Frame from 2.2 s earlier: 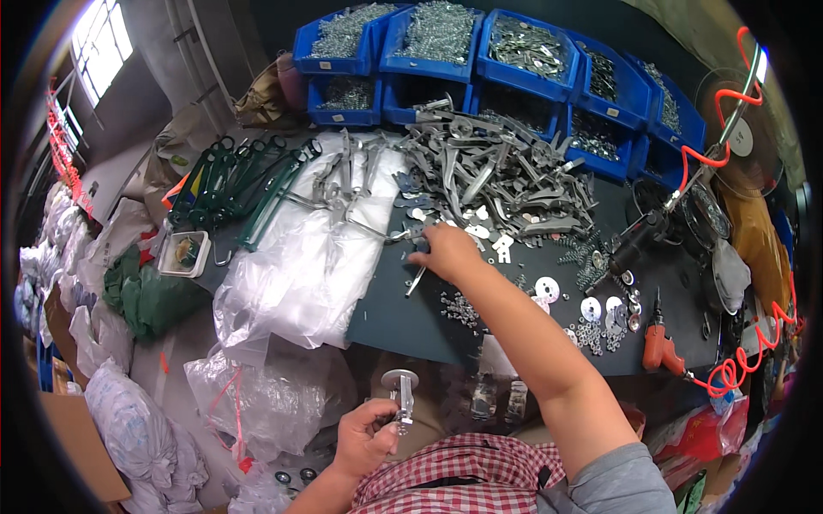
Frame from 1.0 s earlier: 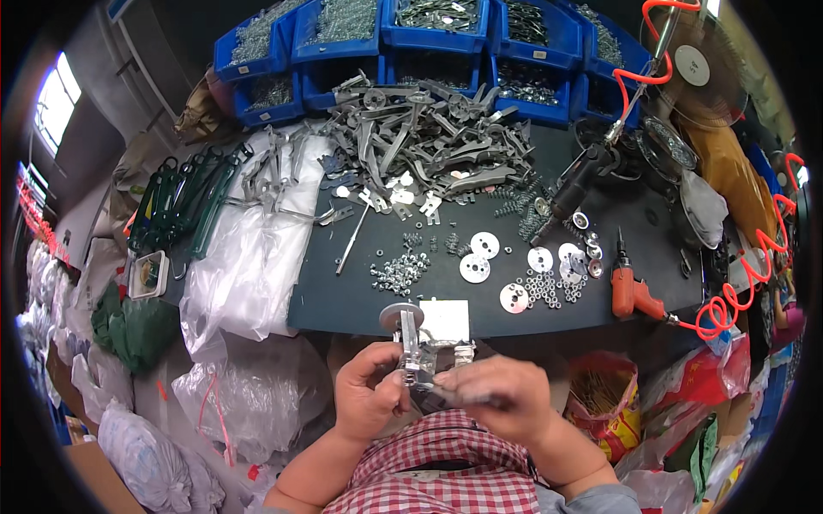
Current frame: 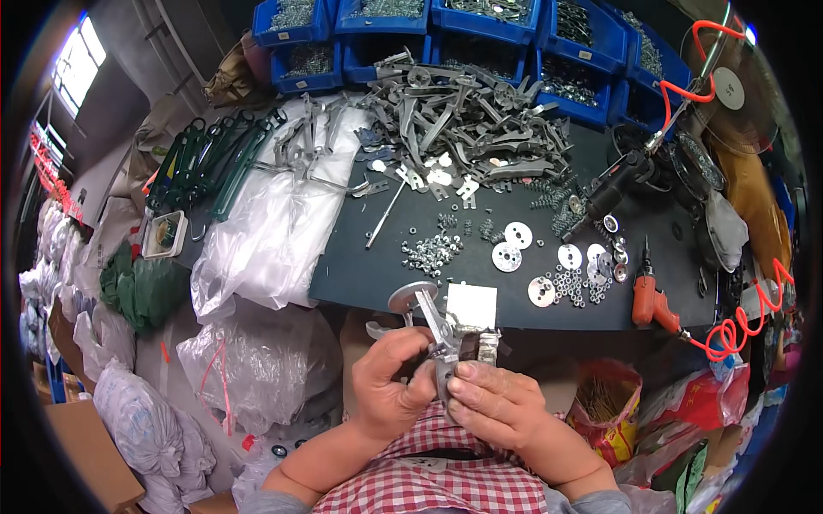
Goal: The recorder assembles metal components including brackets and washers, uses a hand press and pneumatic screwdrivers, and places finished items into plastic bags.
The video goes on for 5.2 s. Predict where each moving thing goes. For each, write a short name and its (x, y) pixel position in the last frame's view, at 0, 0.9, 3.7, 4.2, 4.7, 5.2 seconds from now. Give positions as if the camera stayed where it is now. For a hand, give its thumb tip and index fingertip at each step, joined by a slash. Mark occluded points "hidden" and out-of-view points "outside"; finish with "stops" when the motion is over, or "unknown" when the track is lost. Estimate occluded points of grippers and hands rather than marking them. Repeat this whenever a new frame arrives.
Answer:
grey metal handle frame with round disc: (435, 328) (392, 339) hidden hidden (450, 325) (464, 297)
grey metal trigger lever: (445, 384) (389, 399) hidden hidden hidden (414, 320)
handful of shiny metal cup washers: hidden hidden hidden (638, 124) (676, 134) (591, 245)
left hand: (430, 362)/(428, 339) (394, 374)/(392, 323) unknown
right hand: (455, 405)/(454, 400) (501, 371)/(502, 357) (615, 124)/(614, 125) (628, 112)/(629, 120) (676, 119)/(676, 125) (574, 221)/(569, 222)

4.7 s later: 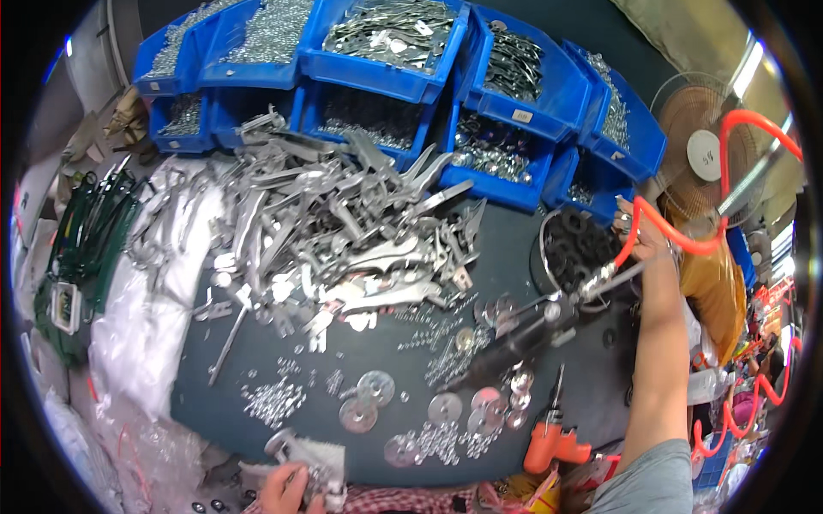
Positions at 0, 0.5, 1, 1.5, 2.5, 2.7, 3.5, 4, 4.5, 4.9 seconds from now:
grey metal handle frame with round disc: (304, 463) (306, 454) (310, 460) (308, 452) (266, 462) (243, 496) outside outside outside outside
grey metal trigger lever: hidden (257, 470) (257, 475) (255, 471) (272, 510) outside outside outside hidden hidden
handful of shiny metal cup washers: (625, 224) (453, 423) (406, 395) stops
small metal fastener: hidden hidden hidden hidden hidden hidden (368, 461) outside outside outside
left hand: (311, 490)/(303, 472) (317, 487)/(300, 458) (320, 487)/(304, 459) (317, 483)/(303, 452) (276, 490)/(257, 447) outside/(233, 475) outside/(251, 505) outside outside outside
right hand: (628, 198)/(627, 206) (445, 382)/(443, 373) (408, 380)/(415, 357) (435, 416)/(438, 401) (388, 392)/(387, 384) (402, 405)/(402, 395) (372, 471)/(370, 462) outside outside outside

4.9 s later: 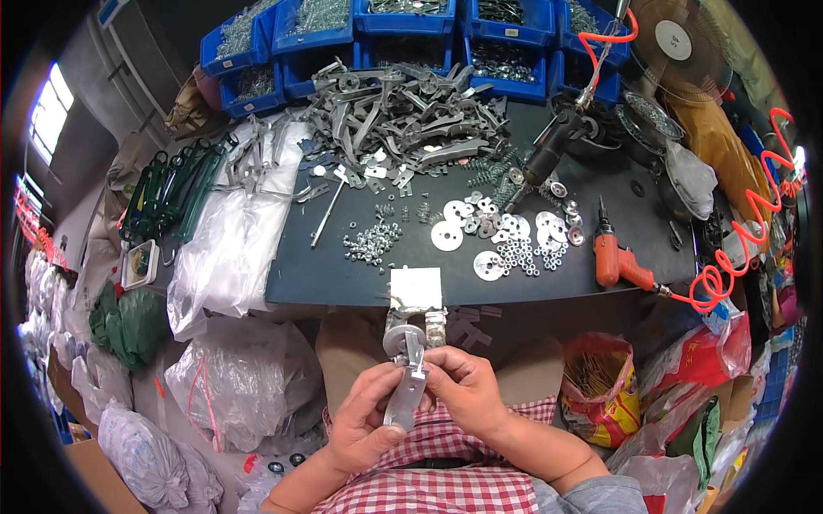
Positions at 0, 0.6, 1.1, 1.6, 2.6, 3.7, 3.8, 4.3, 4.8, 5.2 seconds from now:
grey metal handle frame with round disc: (413, 365) (411, 361) (407, 372) (446, 368) hidden (526, 341) (531, 343) (522, 375) (513, 406) (504, 407)
bundle of hooked metal rods: hidden hidden hidden hidden hidden (579, 386) (580, 391) (599, 404) (658, 380) (704, 308)
left hand: (403, 431)/(403, 370) (404, 428)/(392, 370) (397, 410)/(392, 368) (439, 391)/(441, 364) (532, 333)/(536, 322) (524, 347)/(523, 334) (529, 353)/(529, 338) (519, 402)/(507, 368) (498, 438)/(500, 394) (477, 447)/(487, 401)
right hand: (422, 366)/(407, 362) (417, 395)/(408, 363) (409, 407)/(415, 376) (588, 365)/(584, 360) (594, 395)/(590, 396) (590, 396)/(585, 397) (586, 396)/(580, 399) (582, 411)/(578, 415) (616, 429)/(610, 424) (680, 354)/(676, 355)

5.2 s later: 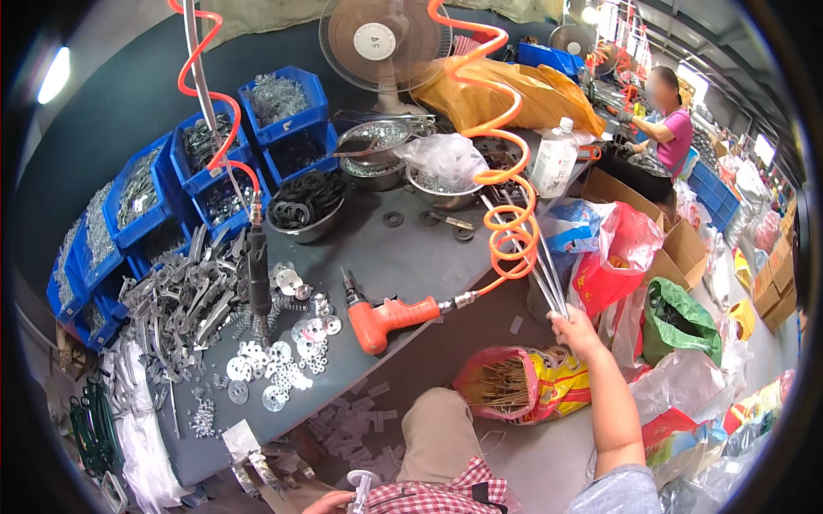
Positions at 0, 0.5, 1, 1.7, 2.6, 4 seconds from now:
grey metal handle frame with round disc: (361, 495) (366, 480) (371, 471) (359, 499) (319, 489) (210, 492)
bundle of hooked metal rods: (540, 263) (472, 221) (575, 300) (412, 239) stops
single hooked metal rod: hidden hidden hidden hidden (437, 298) (284, 498)
left hand: outside/(349, 495) outside/(352, 486) (361, 512)/(359, 475) outside/(352, 502) outside/(309, 493) outside/(212, 495)
right hand: (553, 317)/(550, 320) (531, 257)/(539, 257) (619, 348)/(624, 356) (438, 274)/(444, 281) (450, 350)/(440, 339) (294, 507)/(281, 492)

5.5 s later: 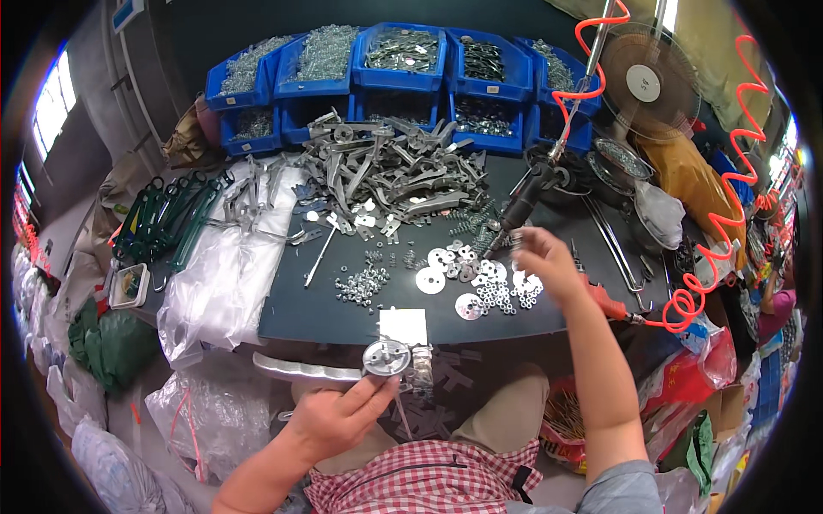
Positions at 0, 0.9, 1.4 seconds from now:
grey metal handle frame with round disc: (366, 368) (375, 381) (391, 414)
small metal coil spring: (512, 239) (415, 405) hidden
left hand: (368, 403)/(392, 382) (383, 416)/(406, 394) (415, 478)/(443, 449)
right hand: (515, 257)/(511, 233) (409, 411)/(408, 398) (406, 414)/(405, 404)

